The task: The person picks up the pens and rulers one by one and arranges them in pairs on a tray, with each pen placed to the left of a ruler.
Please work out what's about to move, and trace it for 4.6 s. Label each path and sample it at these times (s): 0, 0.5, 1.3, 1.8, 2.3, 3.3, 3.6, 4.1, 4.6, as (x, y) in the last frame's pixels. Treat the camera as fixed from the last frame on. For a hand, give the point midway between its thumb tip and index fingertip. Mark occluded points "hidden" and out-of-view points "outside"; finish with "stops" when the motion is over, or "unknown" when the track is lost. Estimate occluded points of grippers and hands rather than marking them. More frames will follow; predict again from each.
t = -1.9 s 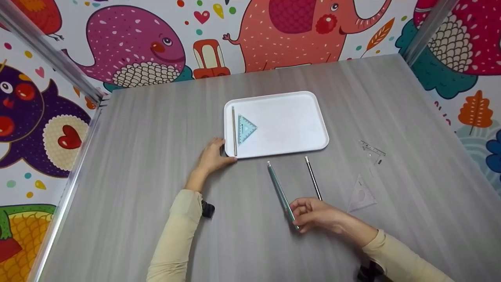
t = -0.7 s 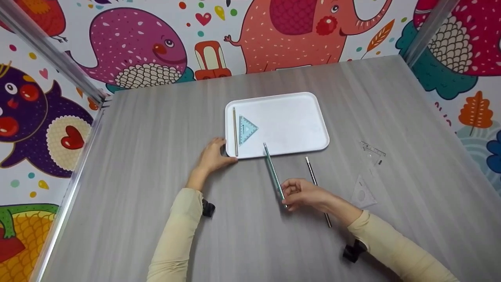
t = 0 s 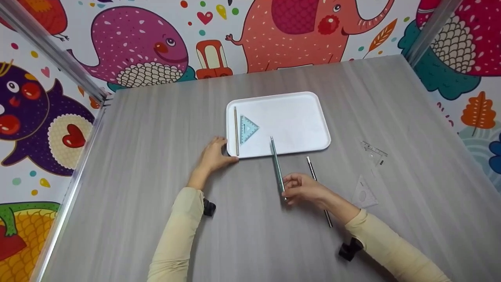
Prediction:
teal pen: (279, 168) (275, 164) (273, 158) (271, 153) (269, 150) (267, 139) (267, 136) (268, 128) (265, 128)
right hand: (282, 193) (279, 188) (276, 180) (274, 175) (272, 172) (269, 159) (269, 155) (269, 148) (266, 147)

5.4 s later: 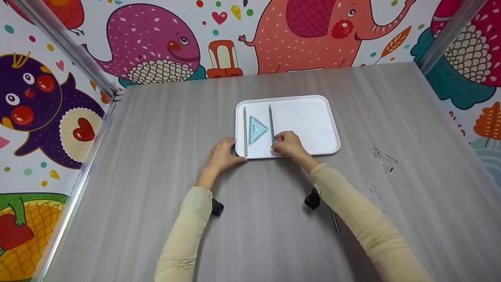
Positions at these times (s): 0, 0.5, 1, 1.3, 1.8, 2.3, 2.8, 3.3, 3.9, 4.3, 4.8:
right hand: (274, 147) (273, 146) (275, 151) (273, 150) (275, 142) (283, 146) (303, 161) (323, 170) (340, 175) (352, 185) (366, 197)

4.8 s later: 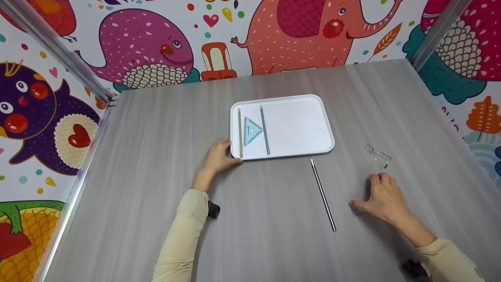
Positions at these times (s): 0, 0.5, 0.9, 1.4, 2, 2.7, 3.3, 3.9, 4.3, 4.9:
clear triangle ruler: hidden (367, 193) (368, 198) (373, 202) (368, 201) (369, 189) (357, 189) (340, 186) (333, 193) (327, 187)
right hand: (361, 194) (367, 205) (371, 206) (375, 205) (370, 199) (371, 185) (362, 184) (344, 181) (336, 187) (329, 182)

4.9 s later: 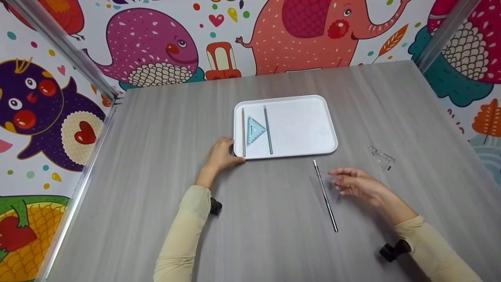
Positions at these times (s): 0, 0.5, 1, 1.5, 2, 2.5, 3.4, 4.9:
clear triangle ruler: (329, 186) (316, 183) (313, 180) (302, 177) (296, 171) (293, 164) (289, 155) (286, 133)
right hand: (331, 182) (322, 177) (318, 174) (308, 171) (301, 166) (298, 159) (294, 153) (294, 130)

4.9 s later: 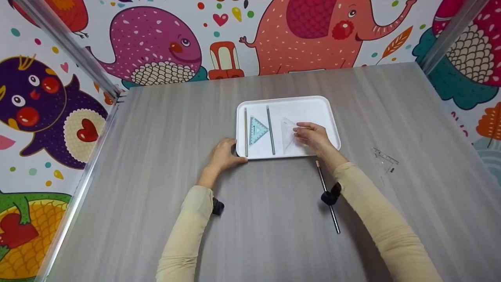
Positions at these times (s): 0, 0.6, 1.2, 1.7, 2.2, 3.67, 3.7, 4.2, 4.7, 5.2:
right hand: (296, 131) (294, 128) (290, 125) (289, 126) (289, 126) (299, 160) (300, 162) (323, 174) (329, 188) (327, 197)

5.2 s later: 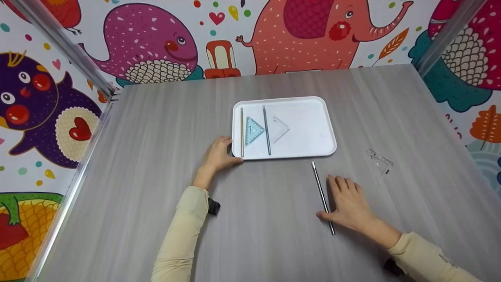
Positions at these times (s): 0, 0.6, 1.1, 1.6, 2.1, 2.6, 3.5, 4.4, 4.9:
black and silver pen: (323, 198) (323, 198) (317, 203) (318, 210) (318, 206) (318, 205) (320, 195) (322, 190) (322, 188)
right hand: (323, 198) (325, 210) (325, 215) (323, 228) (319, 223) (319, 221) (321, 211) (322, 205) (323, 204)

